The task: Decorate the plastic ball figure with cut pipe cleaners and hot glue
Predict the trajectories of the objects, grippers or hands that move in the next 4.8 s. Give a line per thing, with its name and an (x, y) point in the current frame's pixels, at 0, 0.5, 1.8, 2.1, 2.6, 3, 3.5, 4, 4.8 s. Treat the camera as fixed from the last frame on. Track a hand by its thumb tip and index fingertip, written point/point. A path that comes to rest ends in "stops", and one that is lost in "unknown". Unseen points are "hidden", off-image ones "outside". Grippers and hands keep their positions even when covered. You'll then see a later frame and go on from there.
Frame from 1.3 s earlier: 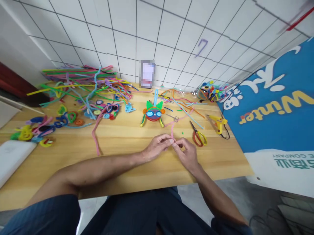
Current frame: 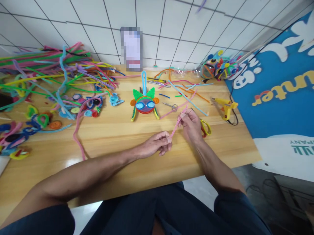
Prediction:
short pink pipe cleaner: (176, 126) (176, 125) (162, 147) (160, 149) (159, 141) (158, 138) (159, 137) (158, 136) (161, 131)
left hand: (174, 140)/(167, 143) (170, 142)/(165, 141) (158, 151)/(156, 155) (154, 150)/(151, 153) (151, 144)/(149, 149) (154, 145)/(151, 143) (150, 139)/(149, 142) (153, 138)/(152, 136) (136, 119)/(133, 118)
right hand: (179, 113)/(182, 117) (184, 114)/(186, 107) (167, 151)/(165, 147) (164, 152)/(162, 152) (162, 141)/(160, 143) (163, 136)/(163, 138) (166, 134)/(165, 138) (163, 135)/(163, 138) (170, 129)/(168, 126)

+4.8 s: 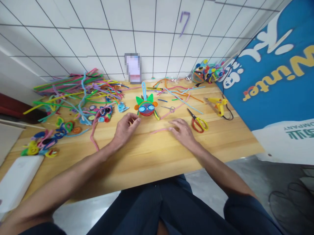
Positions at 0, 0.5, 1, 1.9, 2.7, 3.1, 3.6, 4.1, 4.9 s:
yellow hot glue gun: (218, 104) (220, 104) (219, 100) (170, 105) stops
left hand: (140, 119)/(138, 119) (145, 114)/(137, 102) (149, 116)/(146, 106) (153, 115)/(149, 102) stops
right hand: (170, 127)/(168, 124) (217, 110)/(223, 109) (215, 103)/(218, 104) (167, 109)/(170, 106) (169, 111)/(170, 107) (169, 111)/(170, 107) (170, 111)/(170, 107) (170, 110)/(171, 109) (172, 110)/(172, 109)

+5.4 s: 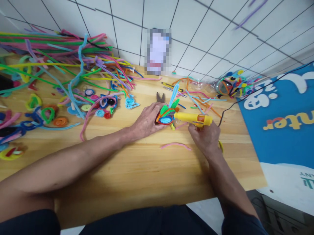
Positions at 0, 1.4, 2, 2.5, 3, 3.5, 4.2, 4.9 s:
short pink pipe cleaner: (176, 144) (176, 144) (184, 133) (172, 115) (170, 116) stops
yellow hot glue gun: (196, 119) (239, 125) stops
left hand: (168, 124)/(169, 107) (168, 129)/(167, 110) (167, 126)/(168, 110) (167, 126)/(168, 111) (166, 126)/(168, 110) (168, 125)/(169, 110) (165, 118)/(167, 109) (164, 117)/(165, 108)
right hand: (193, 123)/(194, 124) (215, 137)/(216, 136) (184, 135)/(182, 135) (176, 114)/(176, 117) (175, 115)/(174, 118) (174, 115)/(174, 118) (171, 116)/(171, 117) (179, 119)/(171, 116)

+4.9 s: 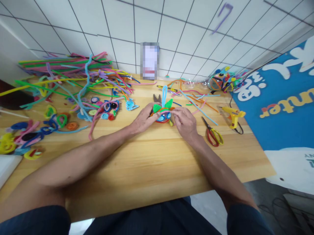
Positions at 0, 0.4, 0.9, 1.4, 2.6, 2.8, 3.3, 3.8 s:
left hand: (161, 113)/(162, 106) (161, 113)/(161, 107) (161, 113)/(162, 108) (160, 113)/(161, 106) (163, 113)/(158, 108) (165, 114)/(159, 106) (161, 110)/(159, 108) (165, 119)/(160, 111)
right hand: (175, 114)/(168, 112) (172, 116)/(166, 112) (170, 117)/(163, 111) (168, 119)/(162, 112) (171, 117)/(163, 112) (170, 117)/(162, 113) (170, 118)/(162, 114) (169, 119)/(161, 116)

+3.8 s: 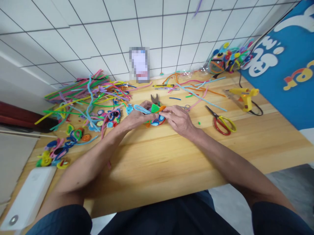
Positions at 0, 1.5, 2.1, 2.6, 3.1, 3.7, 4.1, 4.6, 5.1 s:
short pink pipe cleaner: (157, 114) (156, 100) (171, 84) (167, 57) (168, 63) (182, 66) (185, 67) stops
decorated plastic ball figure: (156, 117) (151, 106) (160, 99) (158, 80) (160, 81) (164, 80) (165, 81) (166, 81) (166, 83)
red and yellow scissors: (221, 122) (218, 121) (220, 113) (191, 127) (199, 125) (192, 108) (190, 112) (187, 113) (187, 114)
left hand: (160, 117)/(156, 110) (154, 107)/(151, 95) (160, 101)/(157, 87) (157, 78)/(152, 66) (158, 79)/(149, 67) (170, 85)/(160, 67) (174, 88)/(162, 68) (174, 89)/(162, 70) (176, 91)/(162, 72)
right hand: (166, 115)/(158, 115) (216, 112)/(215, 111) (221, 116)/(221, 108) (187, 132)/(181, 121) (194, 126)/(185, 118) (176, 111)/(182, 99) (174, 115)/(180, 104) (175, 113)/(180, 100) (172, 115)/(177, 106)

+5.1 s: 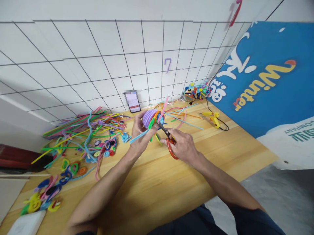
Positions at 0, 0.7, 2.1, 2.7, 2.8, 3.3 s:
decorated plastic ball figure: (153, 119) (153, 120) (157, 125) (160, 127) stops
red and yellow scissors: (170, 138) (169, 139) hidden (196, 138) stops
left hand: (159, 125)/(149, 113) (161, 124)/(149, 112) (162, 128)/(155, 118) (161, 129)/(159, 118) (162, 130)/(161, 118) (165, 132)/(161, 121)
right hand: (160, 140)/(163, 132) (159, 139)/(163, 136) (173, 129)/(173, 121) (165, 126)/(165, 120) stops

